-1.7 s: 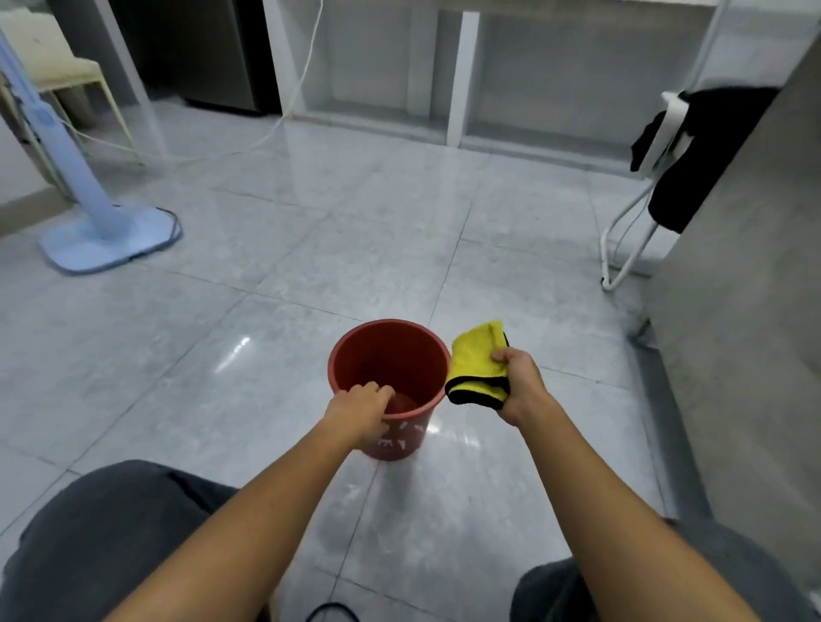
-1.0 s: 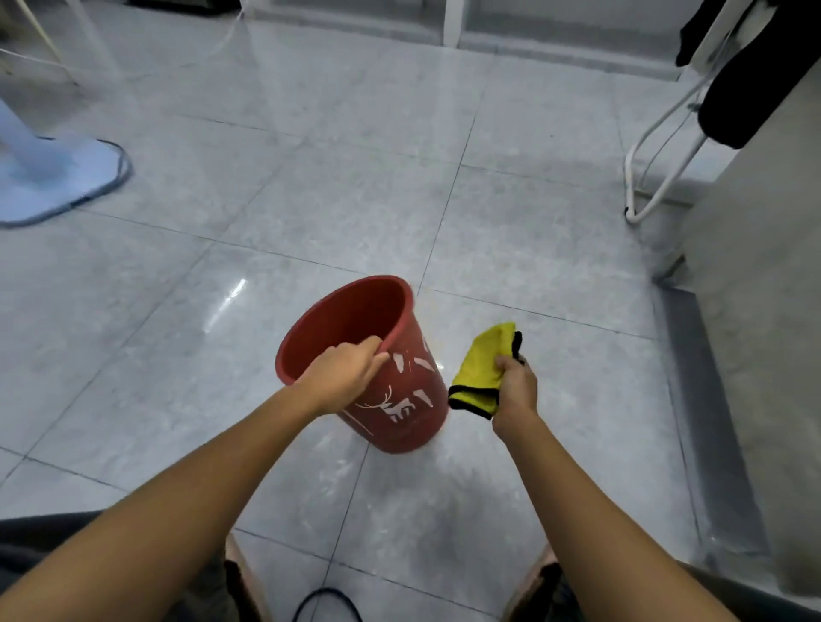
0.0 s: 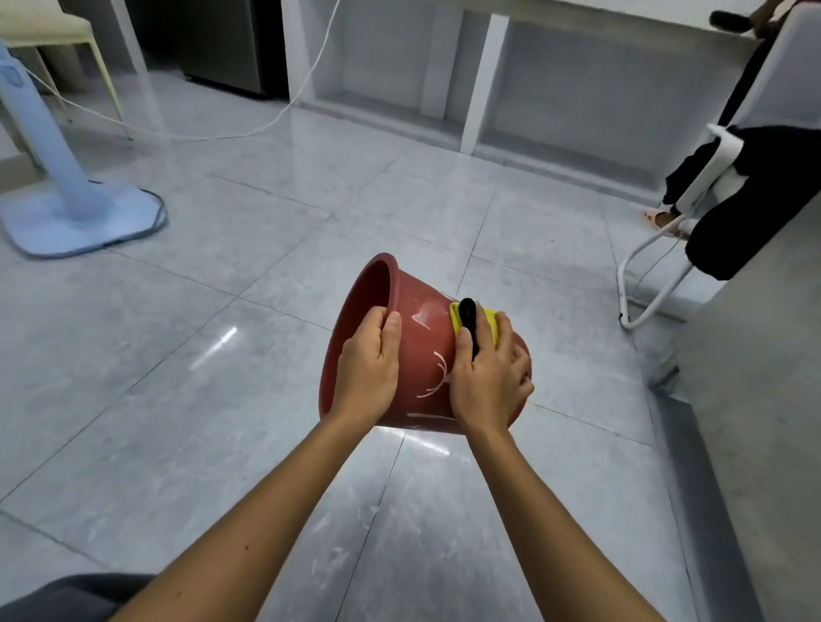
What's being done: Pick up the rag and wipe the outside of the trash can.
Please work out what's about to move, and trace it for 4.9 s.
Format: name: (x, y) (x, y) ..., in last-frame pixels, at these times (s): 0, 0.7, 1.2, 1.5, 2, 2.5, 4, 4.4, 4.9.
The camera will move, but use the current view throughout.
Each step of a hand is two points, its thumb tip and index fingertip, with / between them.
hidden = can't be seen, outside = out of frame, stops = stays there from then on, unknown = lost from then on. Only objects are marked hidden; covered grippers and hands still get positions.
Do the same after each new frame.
red plastic trash can: (418, 355) (425, 421) (433, 424) (420, 408) (412, 402) (397, 471) (420, 446) stops
yellow rag with black trim: (472, 323) (431, 343) (435, 328) (473, 349) (470, 352) (461, 444) (458, 418) (449, 400) (455, 408)
left hand: (394, 311)/(399, 338) (413, 363)/(409, 391) (412, 349)/(406, 378) (396, 336)/(395, 363) (369, 331)/(378, 361) (410, 401)/(400, 430) (421, 390)/(418, 420) (431, 388)/(428, 417) (434, 386)/(431, 417)
right hand: (466, 330)/(475, 304) (433, 348)/(436, 325) (435, 333)/(438, 305) (480, 346)/(477, 337) (469, 348)/(468, 334) (466, 440)/(465, 435) (468, 417)/(464, 405) (457, 403)/(451, 388) (465, 409)/(461, 394)

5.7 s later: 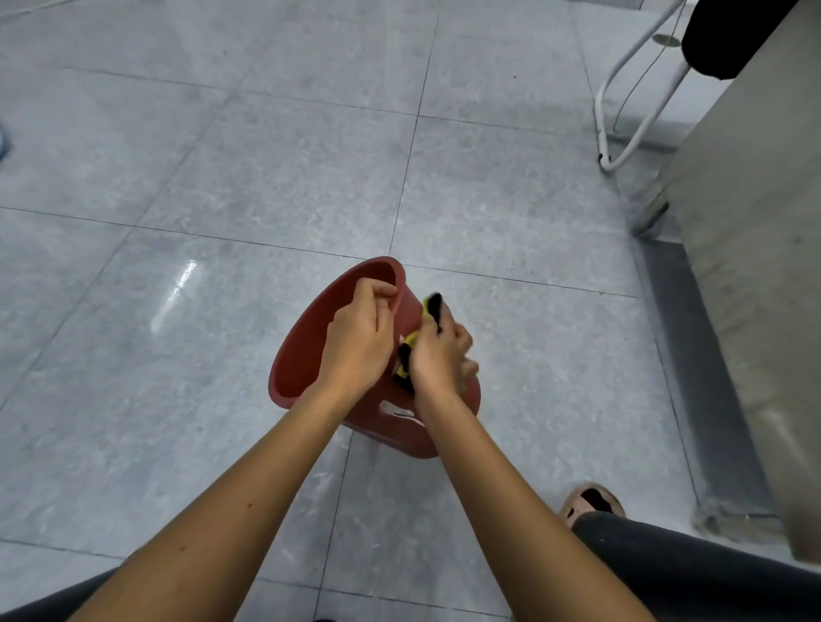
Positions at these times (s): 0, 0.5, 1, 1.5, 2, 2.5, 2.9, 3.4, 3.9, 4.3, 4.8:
red plastic trash can: (375, 363) (365, 358) (369, 341) (377, 360) (378, 365) (375, 362) (376, 366) (390, 347) (374, 386) stops
yellow rag with black trim: (419, 333) (383, 300) (422, 332) (419, 318) (415, 301) (413, 319) (454, 343) (478, 350) (435, 336) (399, 319) (408, 324)
left hand: (380, 299)/(394, 292) (350, 307)/(353, 270) (373, 300)/(379, 273) (387, 301)/(390, 274) (388, 315)/(393, 284) (371, 307)/(372, 280) (367, 308)/(367, 278) (364, 394)/(370, 345) (369, 351)/(373, 297) (366, 345)/(359, 292) (382, 345)/(385, 297)
right hand: (434, 313)/(440, 297) (392, 282)/(384, 258) (411, 335)/(429, 303) (405, 331)/(407, 293) (406, 311)/(410, 280) (403, 331)/(415, 303) (442, 349)/(451, 324) (489, 347)/(497, 329) (444, 338)/(444, 323) (403, 324)/(401, 298) (414, 321)/(410, 294)

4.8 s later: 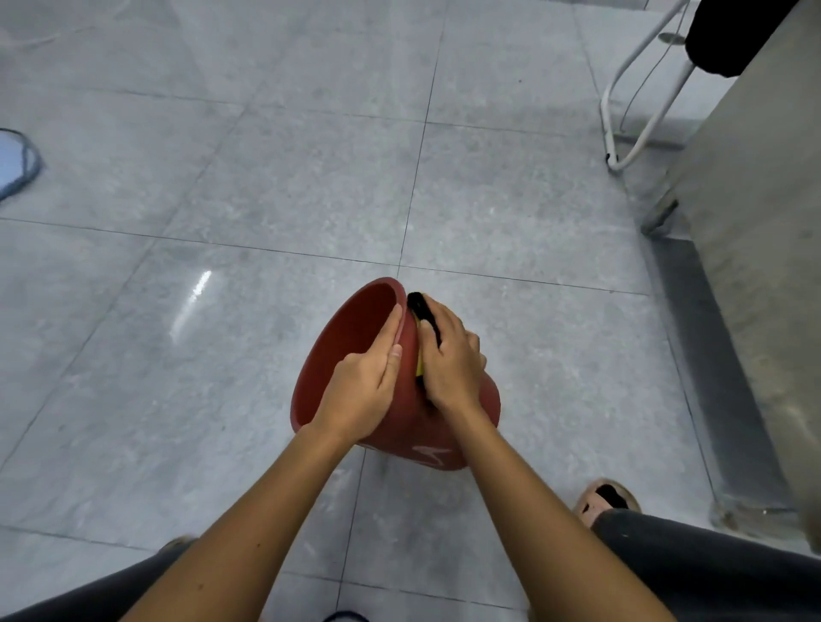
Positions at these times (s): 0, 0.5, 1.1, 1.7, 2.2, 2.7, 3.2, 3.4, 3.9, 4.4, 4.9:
red plastic trash can: (391, 378) (392, 380) (397, 378) (398, 374) (395, 372) (392, 372) (413, 371) (408, 405) (413, 406) (405, 377) (389, 368)
yellow rag with black trim: (421, 323) (416, 309) (471, 371) (463, 343) (454, 337) (433, 346) (483, 364) (434, 352) (504, 384) (491, 391) (468, 367)
left hand: (398, 342)/(399, 297) (396, 349)/(399, 302) (396, 333)/(392, 291) (388, 327)/(381, 285) (393, 324)/(384, 283) (385, 317)/(375, 279) (394, 372)/(397, 338) (391, 341)/(396, 317) (417, 342)/(427, 343) (390, 400)/(392, 357) (391, 345)/(388, 310)
right hand: (427, 320)/(423, 294) (418, 315)/(413, 292) (479, 374)/(478, 349) (476, 346)/(464, 330) (465, 343)/(456, 323) (433, 347)/(426, 318) (492, 343)/(480, 327) (437, 363)/(425, 330) (512, 393)/(507, 373) (508, 381)/(500, 360) (475, 373)/(476, 350)

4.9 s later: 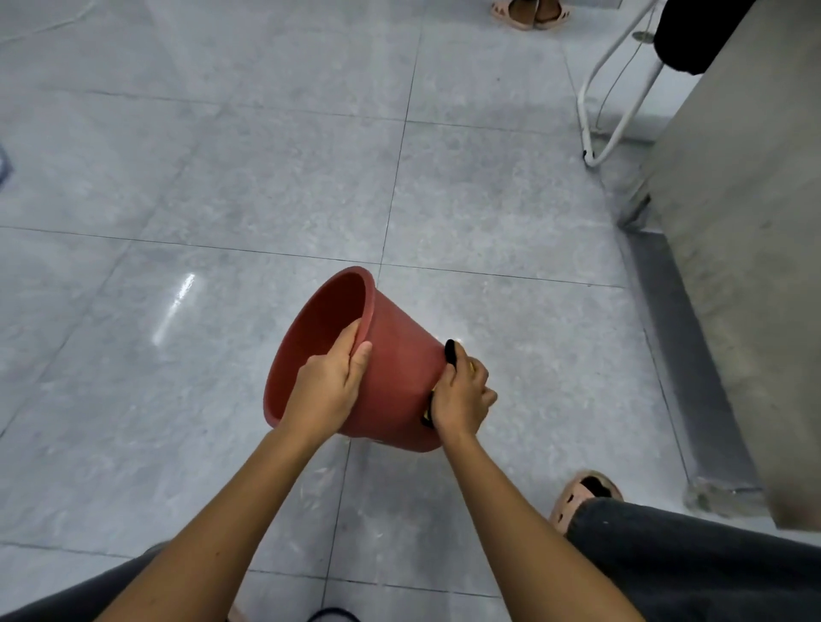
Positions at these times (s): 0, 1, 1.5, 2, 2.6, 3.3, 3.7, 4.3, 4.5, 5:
red plastic trash can: (366, 364) (371, 381) (372, 386) (380, 377) (382, 354) (368, 367) (364, 362) (371, 378) (371, 377) (371, 371)
yellow rag with black trim: (448, 362) (464, 371) (413, 337) (468, 385) (443, 346) (419, 340) (390, 346) (419, 363) (439, 376) (446, 386)
left hand: (367, 341)/(364, 307) (374, 338)/(376, 303) (378, 362)/(384, 317) (395, 329)/(393, 296) (340, 370)/(347, 367) (371, 328)/(372, 359) (361, 319)/(371, 342) (353, 348)/(357, 383) (361, 345)/(365, 378) (356, 325)/(372, 361)
right hand: (455, 368)/(456, 345) (471, 382)/(467, 358) (399, 293)/(375, 283) (485, 387)/(477, 365) (459, 333)/(452, 313) (423, 352)/(421, 316) (396, 339)/(395, 304) (423, 345)/(420, 322) (448, 353)/(444, 335) (468, 365)/(463, 348)

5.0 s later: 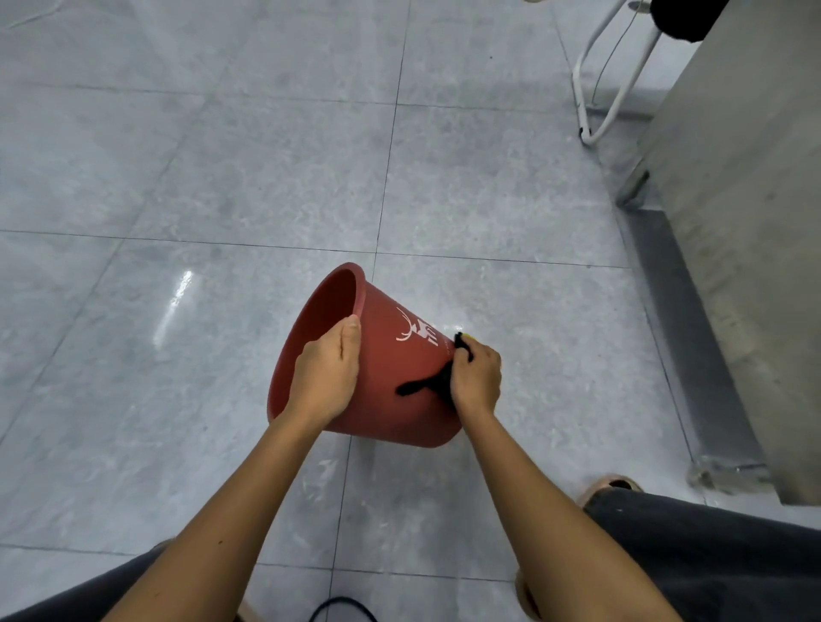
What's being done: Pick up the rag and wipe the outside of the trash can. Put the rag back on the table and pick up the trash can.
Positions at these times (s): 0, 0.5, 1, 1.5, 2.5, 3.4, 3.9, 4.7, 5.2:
red plastic trash can: (368, 362) (365, 358) (377, 363) (386, 372) (345, 329) stops
yellow rag with black trim: (445, 375) (440, 360) (482, 400) (476, 336) (444, 255) (482, 269) (438, 185) hidden hidden
left hand: (349, 316)/(366, 351) (347, 307)/(358, 342) (345, 319)/(357, 360) (316, 346)/(323, 352) (339, 300)/(368, 296) (453, 280)/(446, 229) (426, 190)/(428, 195) unknown
right hand: (467, 353)/(461, 335) (439, 366)/(440, 335) (492, 379)/(492, 358) (444, 310)/(467, 296) (451, 224)/(423, 222) (487, 114)/(483, 180) (452, 134)/(453, 143) unknown

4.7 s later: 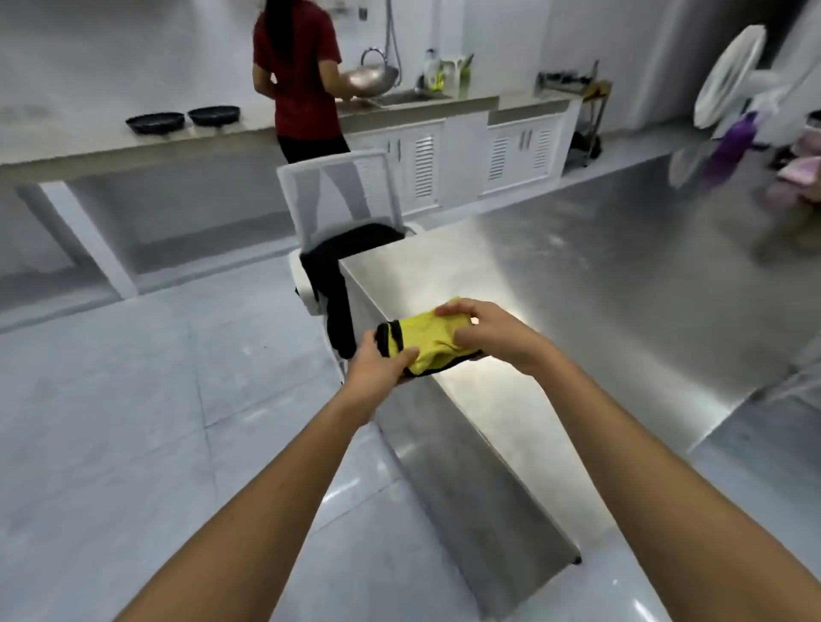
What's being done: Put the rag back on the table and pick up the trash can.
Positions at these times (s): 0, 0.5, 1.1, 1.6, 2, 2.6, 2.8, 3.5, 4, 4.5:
red plastic trash can: outside outside outside outside outside outside outside (382, 372) outside outside
yellow rag with black trim: (430, 342) (548, 410) (535, 405) stops
left hand: (416, 347)/(396, 334) (533, 411)/(524, 374) (495, 413)/(479, 378) (170, 560)/(147, 537) outside outside outside (232, 249)/(270, 235) outside outside
right hand: (459, 338)/(434, 318) (591, 420)/(582, 395) (548, 402)/(550, 370) (275, 479)/(277, 440) (223, 614)/(222, 577) outside/(223, 614) (204, 596)/(203, 560) (507, 287)/(495, 263) outside outside

